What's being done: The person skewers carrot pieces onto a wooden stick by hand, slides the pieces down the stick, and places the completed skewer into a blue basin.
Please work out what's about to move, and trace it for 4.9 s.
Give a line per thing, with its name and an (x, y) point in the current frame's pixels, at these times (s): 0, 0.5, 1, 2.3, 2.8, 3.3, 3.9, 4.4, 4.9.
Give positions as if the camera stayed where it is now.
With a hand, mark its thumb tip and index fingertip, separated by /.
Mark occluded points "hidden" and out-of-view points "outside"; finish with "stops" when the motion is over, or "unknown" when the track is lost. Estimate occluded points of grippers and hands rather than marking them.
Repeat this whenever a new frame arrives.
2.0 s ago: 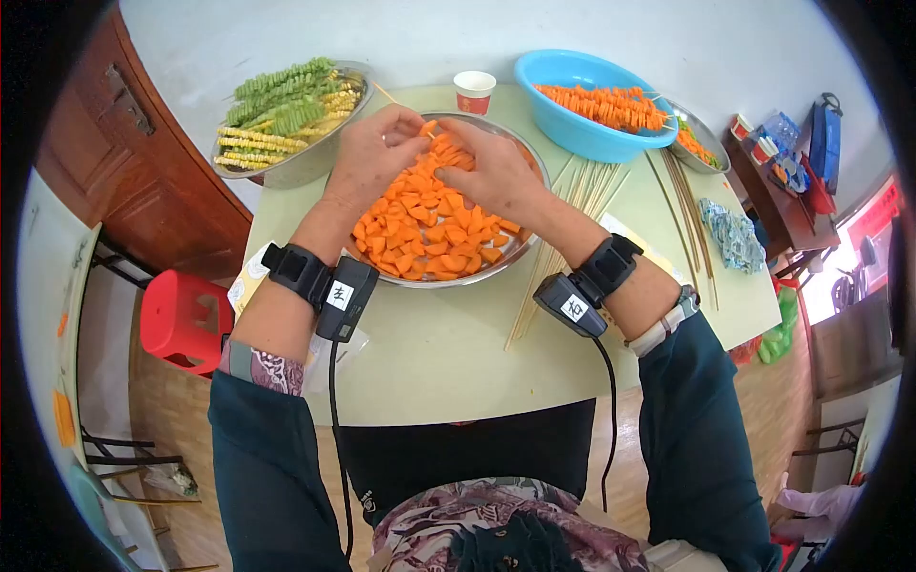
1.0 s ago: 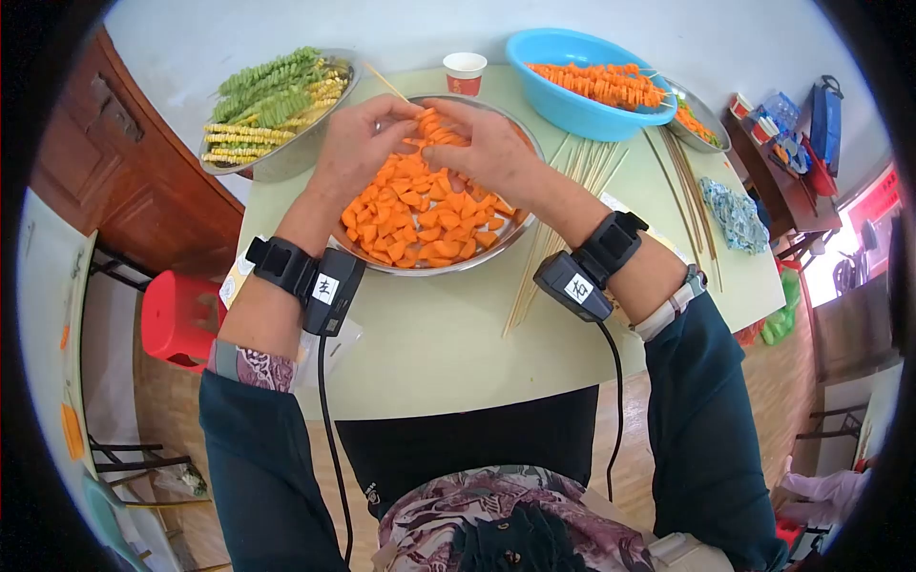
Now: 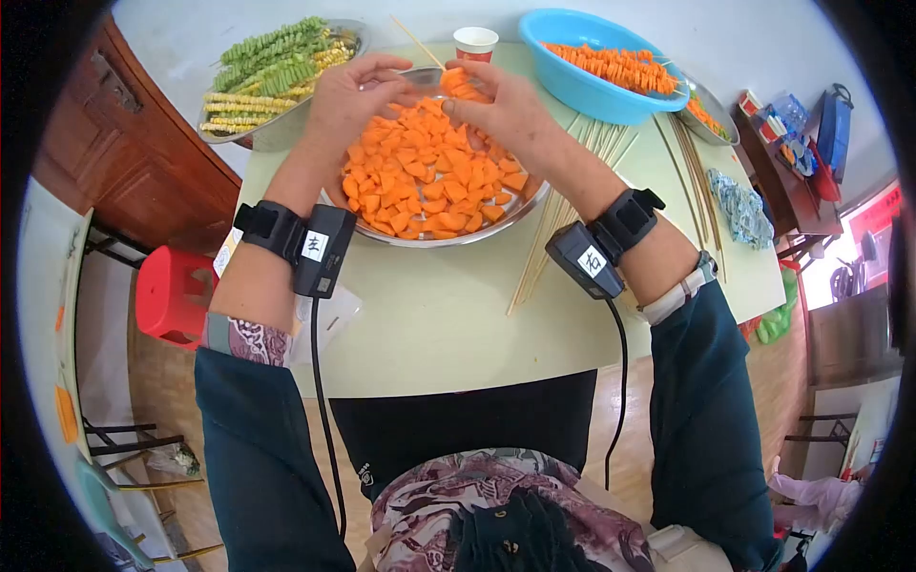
wooden skewer with carrot pieces: (459, 83) (468, 80) (462, 86) (437, 120) (441, 119) (441, 119) (441, 121) (447, 99) (451, 98)
carrot piece: hidden hidden hidden (334, 64) (341, 63) (341, 62) (360, 63) (436, 90) (439, 90)
left hand: (404, 84)/(413, 73) (428, 171)/(459, 157) (427, 181)/(444, 161) (335, 69)/(343, 62) (343, 67)/(344, 60) (335, 69)/(340, 55) (354, 70)/(359, 58) (421, 98)/(438, 82) (423, 103)/(440, 80)
right hand: (449, 112)/(449, 79) (457, 106)/(458, 71) (451, 107)/(453, 70) (443, 144)/(425, 94) (443, 141)/(426, 92) (444, 142)/(429, 92) (443, 144)/(427, 101) (444, 130)/(449, 84) (446, 125)/(442, 81)

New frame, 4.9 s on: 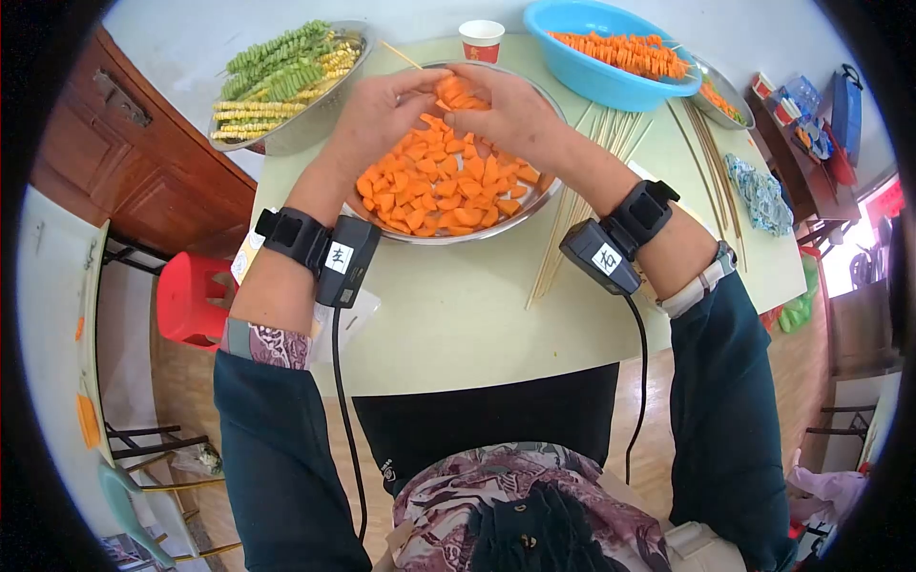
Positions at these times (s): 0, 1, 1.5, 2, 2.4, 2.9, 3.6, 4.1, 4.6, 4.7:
wooden skewer with carrot pieces: (458, 93) (465, 90) (457, 101) (446, 116) (446, 113) (448, 113) (446, 110) (453, 98) stops
carrot piece: hidden hidden (378, 86) (348, 75) (347, 69) (351, 63) (364, 63) (435, 87) stops
left hand: (430, 100)/(446, 75) (417, 142)/(431, 132) (379, 87)/(382, 81) (350, 75)/(349, 70) (348, 71)/(346, 68) (350, 69)/(347, 60) (356, 69)/(355, 59) (417, 92)/(424, 79) (428, 99)/(435, 87) (427, 98)/(436, 83)
right hand: (454, 121)/(447, 77) (459, 113)/(461, 79) (460, 126)/(452, 81) (455, 143)/(441, 95) (456, 142)/(441, 95) (456, 141)/(443, 101) (453, 141)/(441, 102) (450, 127)/(450, 92) stops

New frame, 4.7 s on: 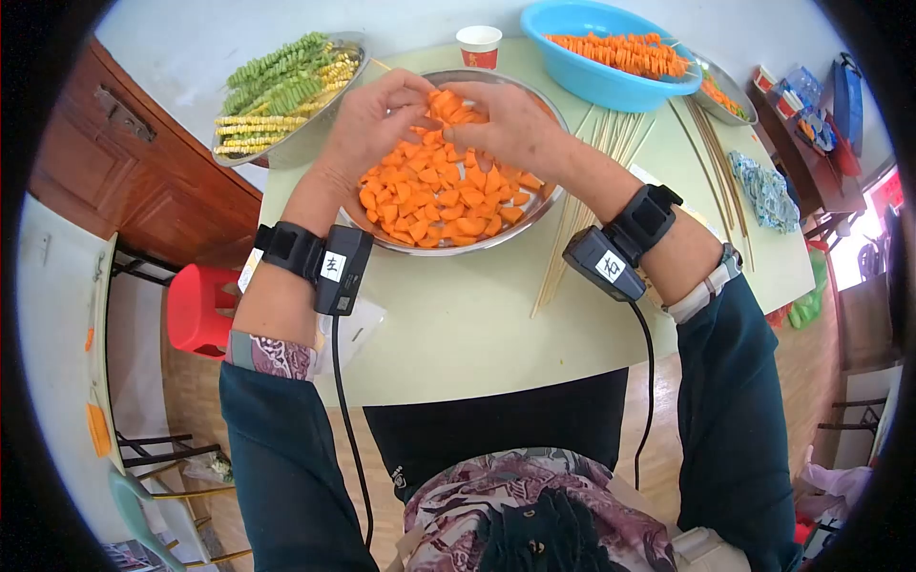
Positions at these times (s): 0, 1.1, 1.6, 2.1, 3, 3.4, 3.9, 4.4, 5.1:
wooden skewer with carrot pieces: (454, 110) (452, 107) (441, 124) (446, 125) (426, 126) (444, 114) (430, 140) stops
carrot piece: hidden hidden (348, 87) (347, 83) (353, 85) (416, 102) (420, 125) stops
left hand: (424, 108)/(432, 93) (382, 116)/(382, 114) (350, 87)/(347, 83) (345, 88)/(346, 81) (351, 89)/(353, 86) (403, 100)/(409, 96) (408, 130)/(416, 127) (410, 133)/(417, 130) (408, 124)/(418, 121)
right hand: (454, 136)/(444, 98) (460, 131)/(445, 86) (455, 153)/(438, 109) (458, 148)/(441, 103) (442, 158)/(429, 107) (452, 143)/(443, 87) (457, 163)/(435, 130) (461, 174)/(451, 147) (460, 176)/(457, 152)

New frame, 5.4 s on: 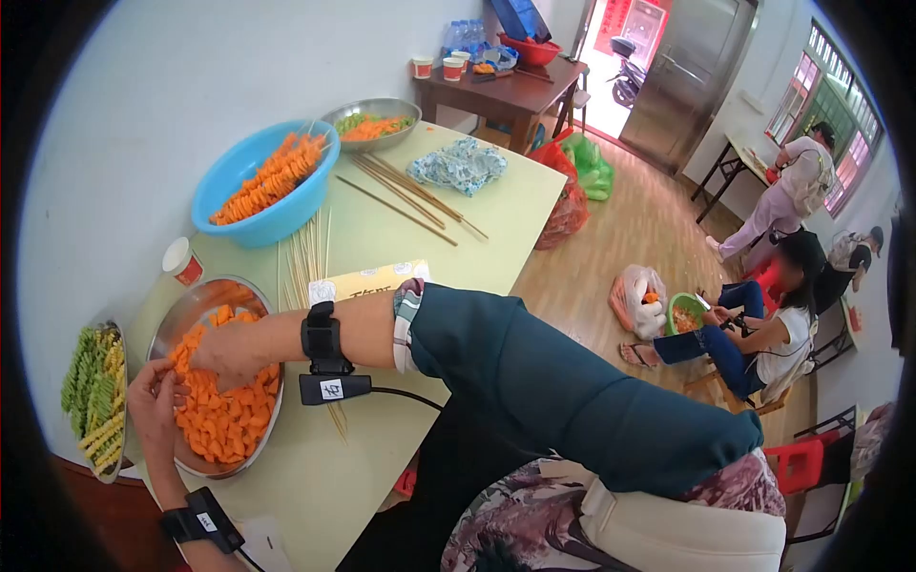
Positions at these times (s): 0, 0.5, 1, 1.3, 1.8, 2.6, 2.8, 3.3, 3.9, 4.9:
wooden skewer with carrot pieces: (196, 378) (198, 376) (168, 281) (168, 327) (170, 343) (178, 354) (180, 359) (181, 366) stops
left hand: (168, 376)/(172, 367) (160, 365)/(166, 363) (162, 374)/(156, 357) (203, 423)/(193, 389) (187, 421)/(182, 398) (173, 388)/(167, 360) (166, 382)/(158, 360) (136, 370)/(134, 362) (123, 377)/(119, 370) (125, 373)/(121, 364)
right hand: (230, 390)/(221, 374) (225, 384)/(216, 371) (171, 305)/(165, 260) (177, 350)/(159, 309) (181, 362)/(167, 328) (192, 374)/(168, 341) (196, 378)/(169, 347) (200, 382)/(170, 353) (206, 384)/(177, 356) (204, 386)/(180, 358)

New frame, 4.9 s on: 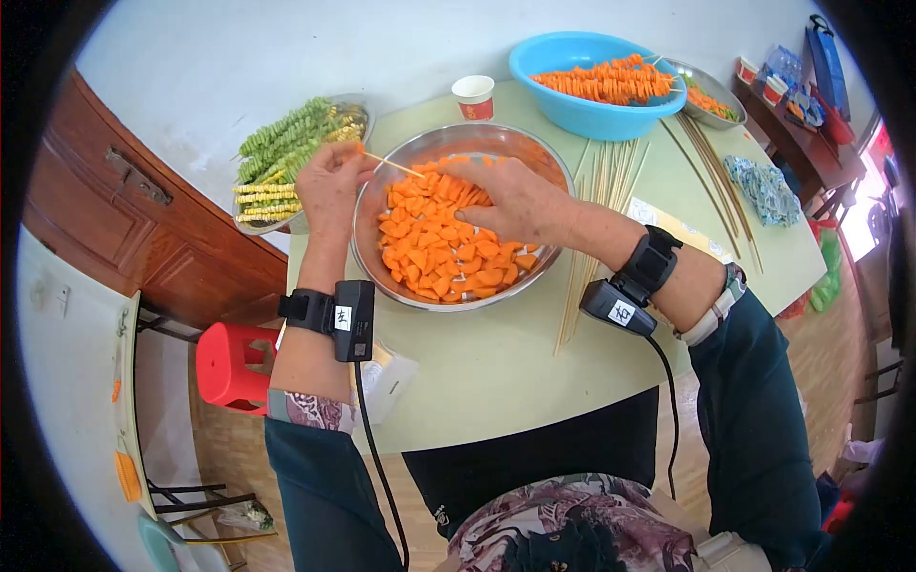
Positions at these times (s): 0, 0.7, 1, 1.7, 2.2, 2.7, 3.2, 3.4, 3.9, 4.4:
wooden skewer with carrot pieces: (452, 187) (457, 181) (459, 179) (460, 149) (443, 164) (441, 177) stops
carrot piece: (358, 149) (412, 155) (433, 162) (432, 131) (420, 151) hidden hidden hidden hidden hidden
left hand: (360, 154)/(360, 145) (409, 164)/(410, 154) (424, 168)/(428, 156) (380, 144)/(375, 123) (369, 145)/(373, 132) (350, 145)/(350, 141) stops
right hand: (462, 216)/(449, 175) (461, 207)/(452, 165) (465, 202)/(454, 162) (463, 176)/(457, 136) (459, 193)/(441, 147) (456, 206)/(440, 162) stops

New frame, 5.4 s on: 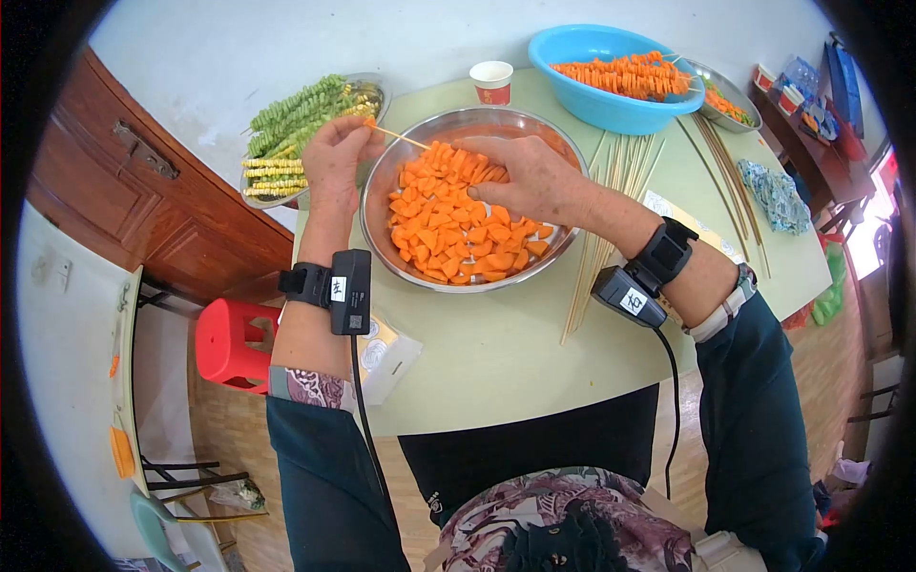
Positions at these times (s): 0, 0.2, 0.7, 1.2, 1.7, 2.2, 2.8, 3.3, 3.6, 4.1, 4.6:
wooden skewer with carrot pieces: (459, 162) (460, 161) (460, 160) (460, 161) (459, 159) (465, 150) (470, 149) (481, 131) (480, 133) (480, 139) (460, 157)
carrot piece: (369, 123) (367, 122) (367, 120) (369, 120) (367, 117) (432, 133) (441, 132) (453, 114) (451, 116) (449, 122) (434, 144)
left hand: (369, 126)/(363, 119) (363, 125)/(360, 119) (365, 124)/(362, 119) (366, 125)/(363, 120) (365, 121)/(365, 117) (418, 133)/(421, 127) (425, 141)/(433, 129) (423, 182)/(432, 158) (437, 201)/(457, 179) (427, 169)/(429, 163) (363, 121)/(366, 118)
right hand: (477, 194)/(461, 150) (474, 192)/(460, 146) (476, 192)/(461, 146) (476, 193)/(462, 148) (475, 189)/(463, 148) (477, 179)/(465, 140) (480, 176)/(465, 130) (485, 157)/(481, 120) (484, 158)/(476, 112) (485, 163)/(471, 120) (479, 182)/(465, 140)

